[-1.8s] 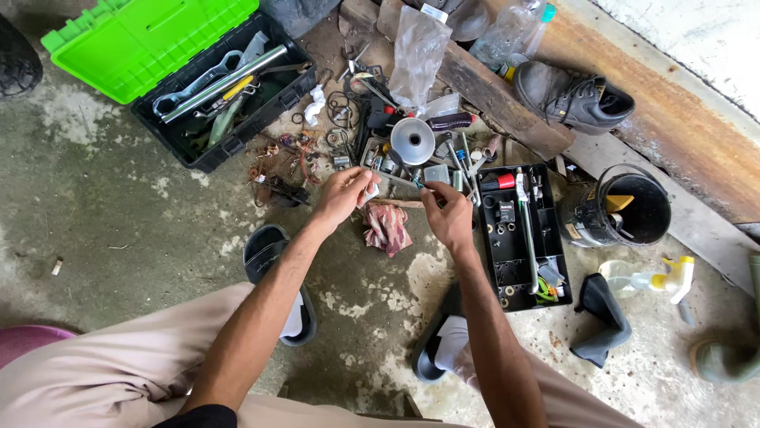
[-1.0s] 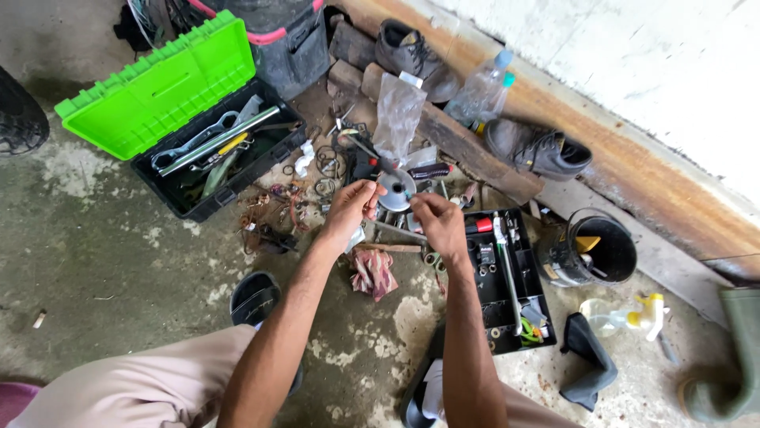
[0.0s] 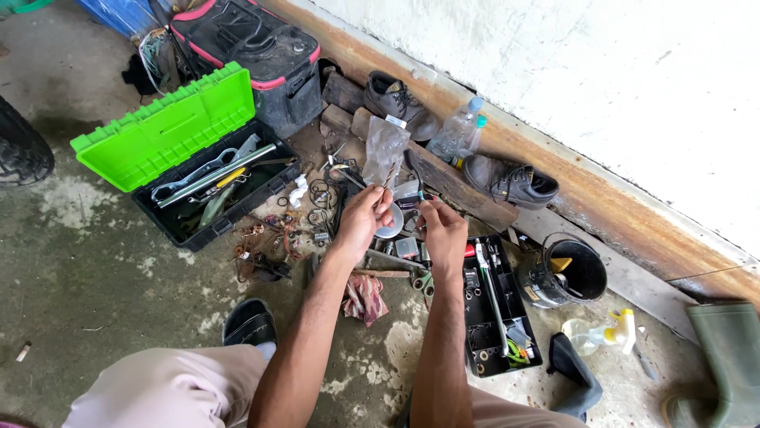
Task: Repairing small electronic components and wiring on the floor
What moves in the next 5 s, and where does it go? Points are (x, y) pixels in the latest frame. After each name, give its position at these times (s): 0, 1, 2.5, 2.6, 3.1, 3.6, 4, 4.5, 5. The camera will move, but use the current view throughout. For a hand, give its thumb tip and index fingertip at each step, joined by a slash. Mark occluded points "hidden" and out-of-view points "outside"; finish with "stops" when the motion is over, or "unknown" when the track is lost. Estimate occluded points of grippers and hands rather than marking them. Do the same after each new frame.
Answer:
black and teal toothbrush: (420, 190) (415, 194) (378, 196) (372, 198) (370, 204) (373, 209) (399, 205) (382, 212) (375, 217)
thin brass needle: (388, 177) (358, 193) (348, 193) (346, 192) (355, 202) (358, 203) (360, 204) (358, 205) (353, 209)
left hand: (381, 187)/(389, 201) (342, 192)/(354, 185) (340, 203)/(348, 207) (339, 201)/(350, 206) (346, 204)/(357, 215) (352, 207)/(351, 220) (352, 214)/(343, 228) stops
right hand: (426, 204)/(416, 205) (392, 213)/(391, 219) (380, 206)/(378, 230) (378, 211)/(375, 233) (374, 214)/(371, 236) (374, 221)/(371, 241) (402, 218)/(394, 237) (386, 223)/(387, 239) (379, 228)/(379, 241)

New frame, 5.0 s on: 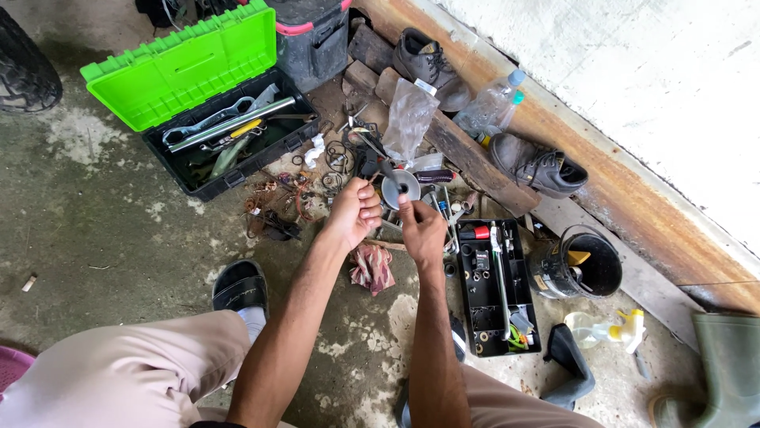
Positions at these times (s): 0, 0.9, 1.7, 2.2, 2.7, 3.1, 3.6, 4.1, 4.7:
black and teal toothbrush: (397, 188) (402, 199) (418, 190) (424, 203) (419, 202) (374, 200) (395, 196) stops
thin brass needle: (374, 177) (368, 171) (379, 192) (380, 198) (381, 205) (371, 182) (367, 171) (372, 178) (368, 178)
left hand: (367, 182)/(357, 196) (359, 182)/(348, 197) (376, 194)/(366, 207) (396, 209)/(394, 204) (374, 199)/(375, 196) (358, 185)/(357, 177) (343, 173)/(344, 169) (351, 180)/(352, 175) (346, 179)/(346, 177)
right hand: (400, 200)/(397, 214) (400, 203)/(397, 221) (417, 202)/(407, 212) (404, 207)/(402, 214) (396, 214)/(397, 222) (377, 211)/(368, 221) (397, 206)/(385, 218) (406, 210)/(398, 220) (401, 211)/(392, 221)

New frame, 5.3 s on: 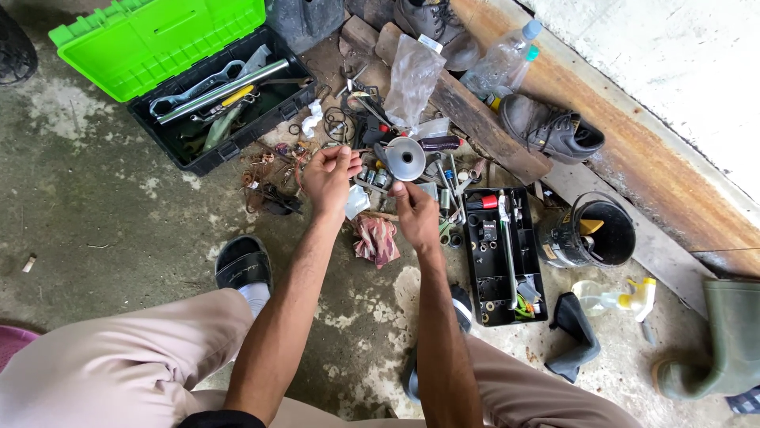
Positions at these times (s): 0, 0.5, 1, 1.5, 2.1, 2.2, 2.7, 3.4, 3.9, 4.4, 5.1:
black and teal toothbrush: (391, 174) (388, 175) (403, 179) (398, 182) (416, 186) (414, 187) (436, 201) (480, 236) (484, 239) (513, 263) (517, 257)
thin brass needle: (365, 150) (363, 151) (370, 153) (368, 161) (369, 167) (384, 190) (411, 210) (458, 237) hidden hidden hidden
left hand: (344, 148)/(345, 149) (348, 149)/(348, 150) (348, 150)/(348, 153) (346, 155)/(346, 161) (349, 161)/(347, 163) (369, 172)/(365, 174) (405, 215)/(405, 209) (451, 239)/(452, 234) (465, 249)/(463, 241) (486, 253)/(483, 247) (480, 245)/(478, 241)
right hand: (395, 187)/(387, 198) (390, 188)/(382, 199) (405, 187)/(398, 199) (398, 192)/(393, 203) (407, 193)/(406, 197) (406, 197)/(405, 199) (420, 202)/(413, 208) (465, 232)/(461, 237) (468, 234)/(467, 233) (501, 262)/(506, 265) (510, 259)/(515, 258)

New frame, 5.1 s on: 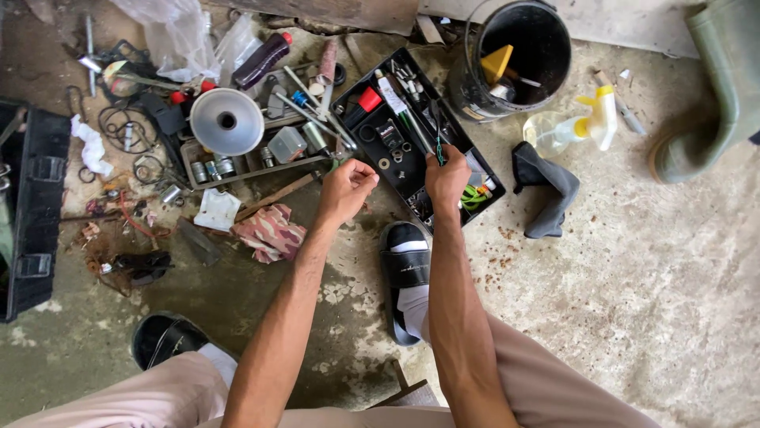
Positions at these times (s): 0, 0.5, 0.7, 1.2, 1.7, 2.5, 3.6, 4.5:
black and teal toothbrush: (439, 145) (382, 142) (346, 156) (273, 197) (250, 207) (253, 191) (225, 184) (210, 200)
left hand: (376, 179)/(373, 172) (315, 191)/(313, 188) (286, 215)/(275, 203) (253, 255)/(244, 246) (234, 244)/(230, 237) (166, 207)/(149, 192) (197, 214)/(194, 210) (137, 224)/(126, 229)
right hand: (431, 153)/(438, 146) (373, 156)/(382, 148) (339, 171)/(344, 161) (276, 214)/(279, 202) (250, 231)/(263, 237) (239, 216)/(254, 212) (217, 207)/(224, 198) (205, 219)/(212, 212)

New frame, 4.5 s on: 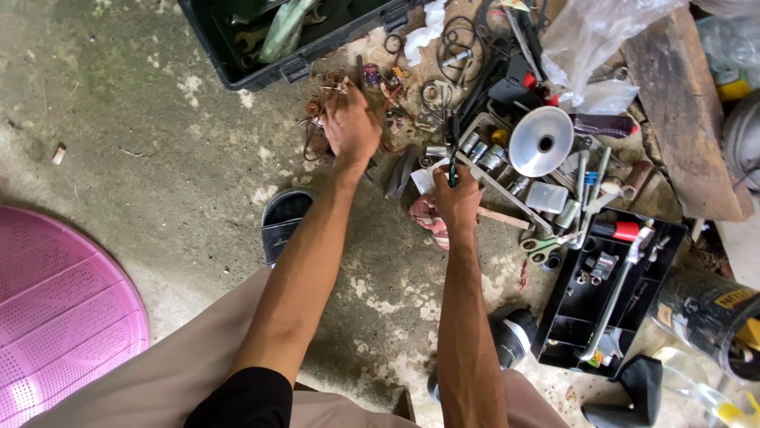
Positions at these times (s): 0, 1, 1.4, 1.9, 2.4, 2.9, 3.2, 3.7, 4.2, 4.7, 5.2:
black and teal toothbrush: (452, 163) (505, 208) (545, 207) (543, 210) (522, 221) (518, 215) (518, 225) (527, 216) (518, 224) (529, 224) (564, 211)
brown metal tube: hidden (470, 174) (500, 188) (499, 189) (514, 201) (502, 204) (514, 210) (520, 207) (506, 198) (518, 208) (507, 210)
left hand: (371, 107)/(365, 104) (459, 185)/(463, 174) (481, 204)/(487, 195) (482, 208)/(493, 201) (485, 205)/(489, 218) (491, 199)/(496, 212) (493, 211)/(492, 224) (503, 208)/(498, 225) (489, 194)/(485, 213) (504, 209)/(495, 225) (489, 213)/(486, 231)
right hand: (434, 172)/(438, 168) (496, 208)/(498, 200) (544, 217)/(543, 210) (532, 225)/(535, 215) (518, 231)/(523, 223) (519, 228)/(522, 217) (512, 236)/(515, 224) (518, 226)/(523, 214) (509, 234)/(511, 220) (514, 232)/(517, 221) (550, 227)/(554, 218)

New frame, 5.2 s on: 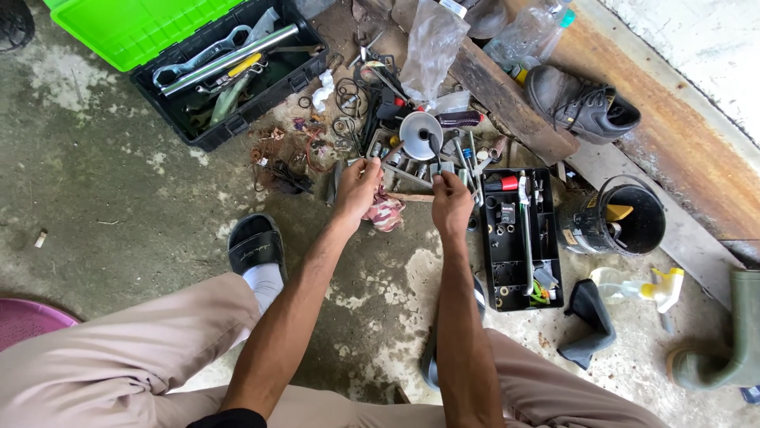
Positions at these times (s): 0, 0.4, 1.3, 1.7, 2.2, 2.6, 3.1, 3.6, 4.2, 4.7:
black and teal toothbrush: (439, 164) (421, 167) (411, 178) (403, 172) (403, 184) (408, 185) (417, 181) (420, 172) (422, 211) (414, 219)
brown metal tube: (387, 156) (385, 156) (380, 144) (391, 155) (390, 159) (366, 142) (398, 152) (412, 152) (373, 142) (300, 134)
left hand: (376, 160)/(382, 177) (374, 159)/(380, 175) (366, 150)/(376, 173) (384, 153)/(387, 176) (388, 154)/(378, 186) (383, 154)/(368, 173) (394, 153)/(386, 190) (399, 160)/(392, 196) (364, 155)/(368, 188) (299, 148)/(308, 153)
right hand: (435, 177)/(437, 173) (420, 180)/(421, 177) (414, 188)/(418, 183) (405, 172)/(397, 187) (401, 184)/(398, 201) (411, 189)/(404, 204) (418, 185)/(412, 202) (423, 176)/(417, 190) (422, 215)/(421, 224) (415, 229)/(419, 226)

